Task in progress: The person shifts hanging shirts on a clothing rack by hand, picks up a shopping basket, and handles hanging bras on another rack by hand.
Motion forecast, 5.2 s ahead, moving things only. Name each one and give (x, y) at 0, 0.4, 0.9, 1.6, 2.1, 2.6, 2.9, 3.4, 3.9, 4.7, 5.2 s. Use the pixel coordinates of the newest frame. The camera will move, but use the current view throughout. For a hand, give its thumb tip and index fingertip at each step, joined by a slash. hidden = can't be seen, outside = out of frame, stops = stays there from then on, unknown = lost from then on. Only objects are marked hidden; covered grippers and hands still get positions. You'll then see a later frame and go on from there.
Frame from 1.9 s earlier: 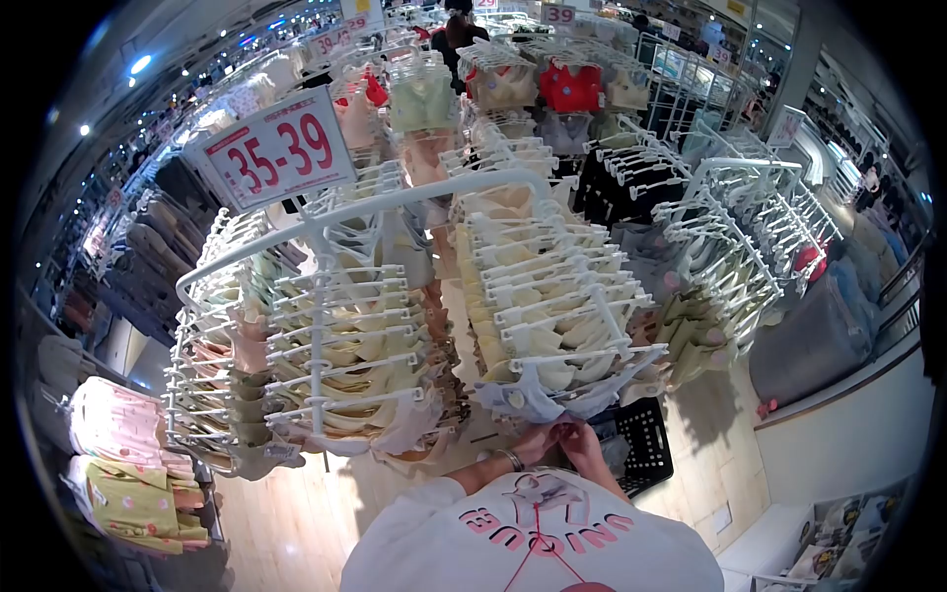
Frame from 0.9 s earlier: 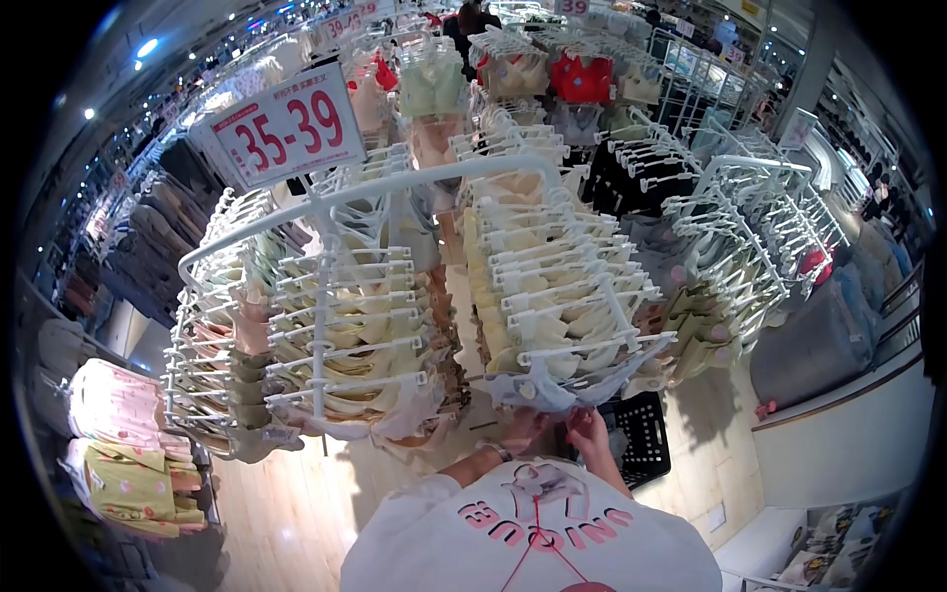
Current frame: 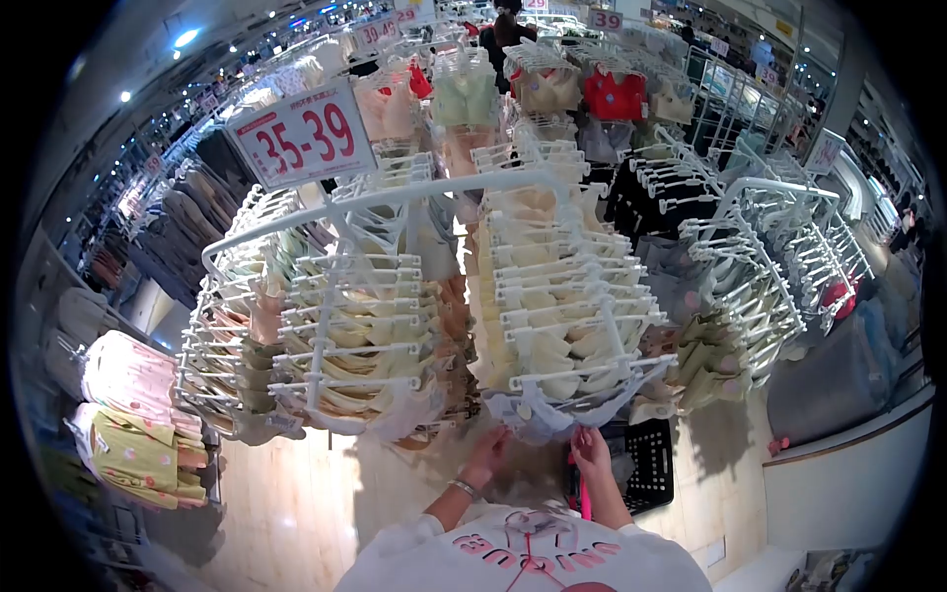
pale pink bra: (377, 420) (377, 420) (377, 420) (376, 410) (372, 429) (368, 429) (369, 430) (368, 432) (366, 435) (354, 441) (346, 445)
left hand: (500, 431)/(505, 430) (439, 436)/(443, 434) (343, 444)/(349, 444) (342, 431)/(319, 399) (333, 444)/(332, 428) (328, 439)/(334, 423) (329, 442)/(336, 425) (333, 449)/(334, 428) (332, 449)/(334, 424) (323, 436)/(335, 423) (320, 440)/(335, 425)
right hand: (591, 424)/(589, 427) (565, 446)/(562, 442) (433, 439)/(430, 435) (421, 422)/(447, 396) (424, 441)/(435, 418) (425, 439)/(433, 431) (424, 439)/(433, 432) (418, 441)/(426, 435) (416, 442)/(426, 434) (340, 462)/(342, 444) (326, 447)/(332, 441)

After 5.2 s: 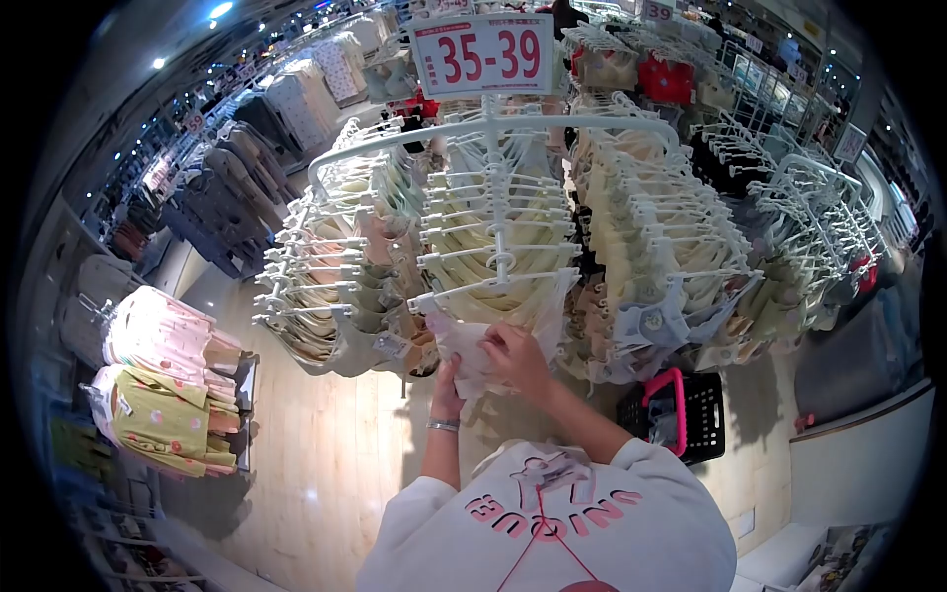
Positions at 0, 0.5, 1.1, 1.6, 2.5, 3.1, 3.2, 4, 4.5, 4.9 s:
left hand: (453, 355)/(464, 341) (453, 356)/(462, 340) (451, 355)/(460, 340) (466, 358)/(466, 337) (473, 355)/(469, 338) (476, 356)/(472, 337) (477, 356)/(472, 337) (459, 361)/(463, 352) (488, 380)/(489, 361) (486, 370)/(494, 359)

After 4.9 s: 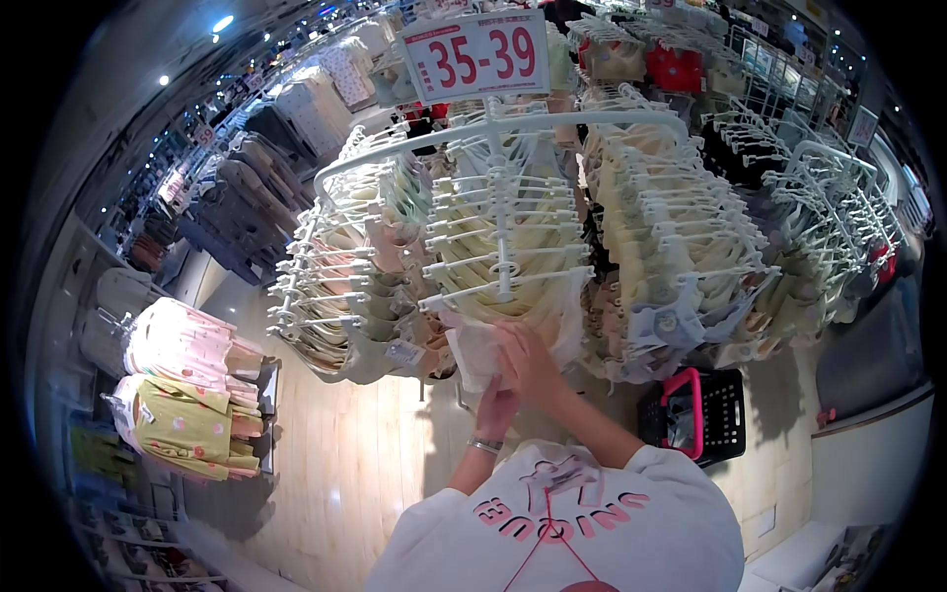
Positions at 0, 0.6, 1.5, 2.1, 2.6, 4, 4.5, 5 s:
pale pink bra: (506, 349) (519, 354) (526, 348) (528, 352) (529, 355) stops
left hand: (497, 376)/(506, 364) (493, 366)/(506, 357) (487, 371)/(493, 357) (514, 382)/(511, 365) (523, 390)/(518, 371) (523, 377)/(518, 362) (528, 382)/(525, 369) (528, 379)/(523, 368)
right hand: (501, 353)/(496, 334) (566, 371)/(548, 368) (576, 361)/(566, 354) (581, 364)/(564, 355) (586, 363)/(564, 355) (565, 378)/(549, 392) (548, 375)/(552, 372) (546, 377)/(548, 377)

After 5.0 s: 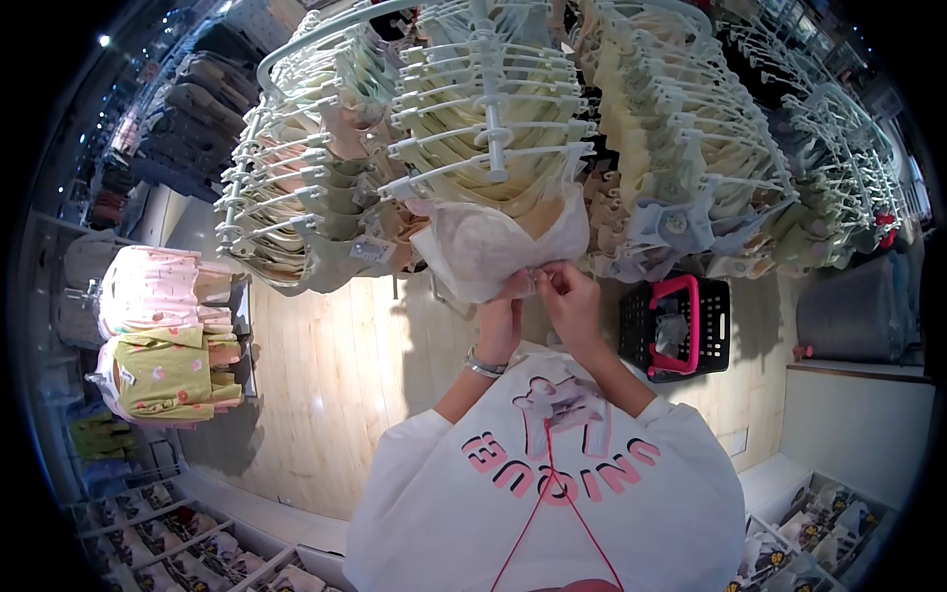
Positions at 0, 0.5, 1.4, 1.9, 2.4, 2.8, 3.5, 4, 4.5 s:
left hand: (520, 277)/(513, 264) (518, 279)/(517, 264) (523, 281)/(516, 264) (521, 280)/(513, 263) (525, 283)/(518, 266) (523, 282)/(518, 266) (517, 278)/(513, 268) (489, 266)/(497, 262) (501, 273)/(515, 274)
right hand: (542, 276)/(544, 276) (554, 275)/(554, 272) (553, 290)/(552, 280) (565, 283)/(563, 276) (553, 297)/(547, 285) (554, 298)/(547, 283) (575, 267)/(596, 242) (559, 264)/(579, 229) (556, 272)/(547, 266)

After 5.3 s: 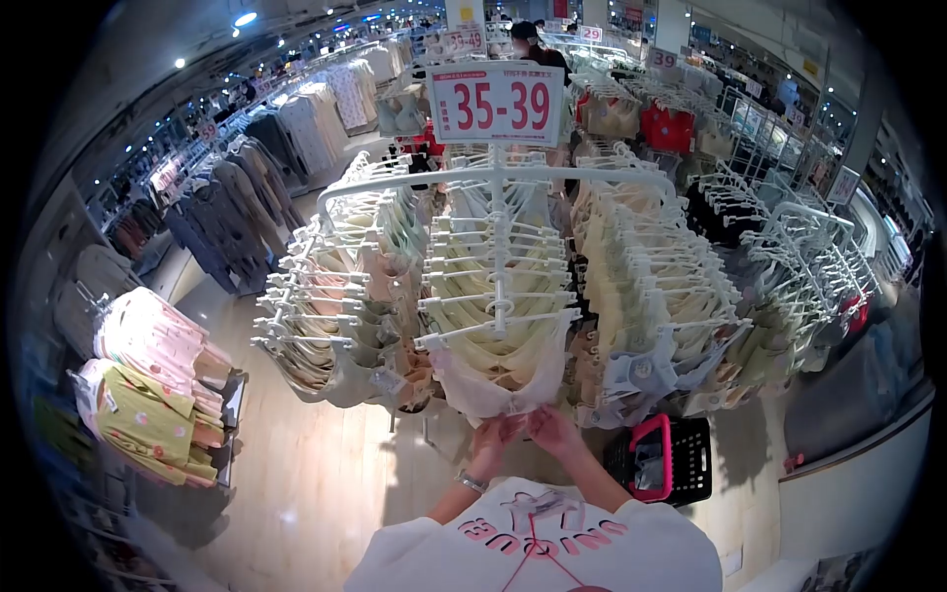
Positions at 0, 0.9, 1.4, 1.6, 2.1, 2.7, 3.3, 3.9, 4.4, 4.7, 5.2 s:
left hand: (501, 415)/(512, 414) (509, 410)/(512, 404) (512, 419)/(519, 415) (511, 420)/(518, 416) (509, 418)/(516, 416) (509, 419)/(514, 415) (511, 419)/(514, 417) (513, 418)/(512, 412) (471, 409)/(477, 408) (475, 410)/(479, 412) (475, 406)/(479, 402)
right hand: (547, 407)/(540, 404) (539, 405)/(530, 406) (532, 411)/(527, 411) (531, 413)/(525, 412) (533, 412)/(529, 415) (531, 415)/(525, 415) (529, 419)/(522, 418) (552, 414)/(545, 415) (568, 410)/(560, 407) (564, 404)/(556, 404) (570, 398)/(562, 391)

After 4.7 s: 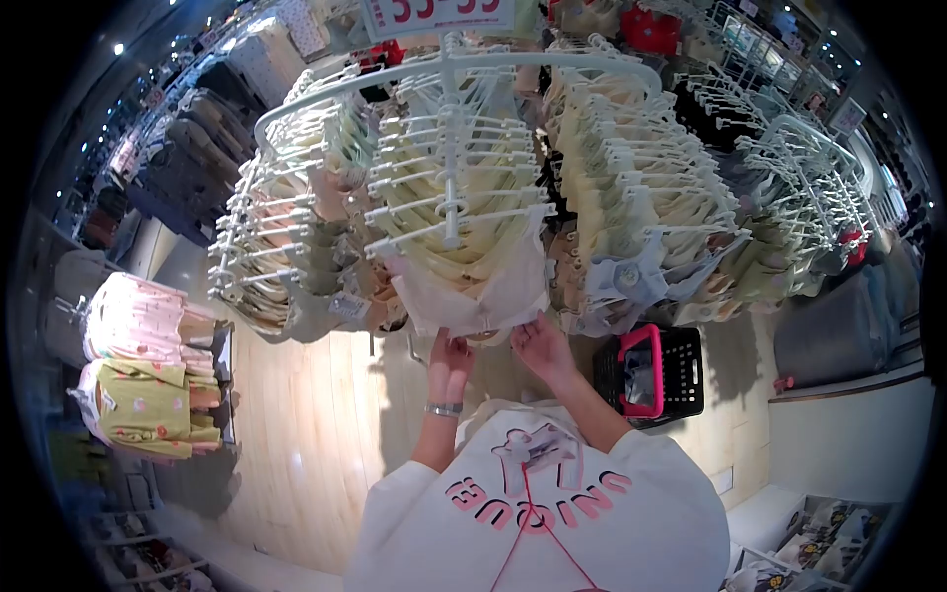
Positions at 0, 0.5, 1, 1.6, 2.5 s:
right hand: (542, 315)/(533, 316) (548, 309)/(538, 302) (536, 307)/(527, 305) (539, 295)/(528, 296) (529, 292)/(519, 291)

